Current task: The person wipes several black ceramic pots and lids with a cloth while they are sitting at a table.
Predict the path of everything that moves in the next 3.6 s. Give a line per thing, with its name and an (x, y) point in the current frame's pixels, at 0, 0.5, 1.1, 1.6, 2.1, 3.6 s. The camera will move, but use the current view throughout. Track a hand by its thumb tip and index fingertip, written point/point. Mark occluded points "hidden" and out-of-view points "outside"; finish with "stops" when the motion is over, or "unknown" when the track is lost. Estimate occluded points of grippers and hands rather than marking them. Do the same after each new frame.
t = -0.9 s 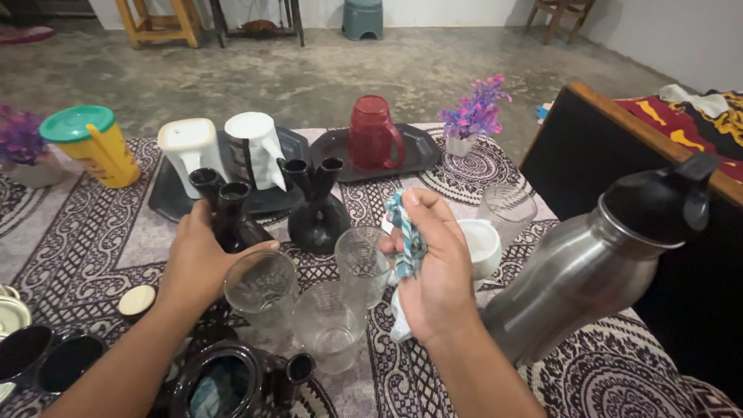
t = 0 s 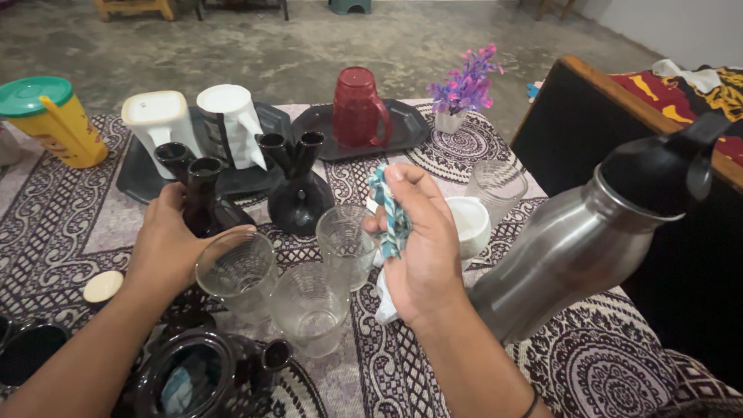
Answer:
blue and white patterned cloth: (388, 216) (404, 203) (404, 197) (405, 198) (384, 193) (333, 233)
black two-necked ceramic vase: (298, 189) (298, 189) (298, 189) (299, 185) (301, 179) (295, 171)
left hand: (250, 236)/(184, 187) (182, 225)/(128, 188) (224, 86)/(210, 71) (316, 124)/(301, 130) (321, 123)/(308, 148) (367, 115)/(355, 79)
right hand: (399, 177)/(393, 175) (415, 165)/(410, 166) (419, 161)/(413, 165) (424, 162)/(421, 157) (384, 170)/(381, 156) (325, 231)/(325, 221)

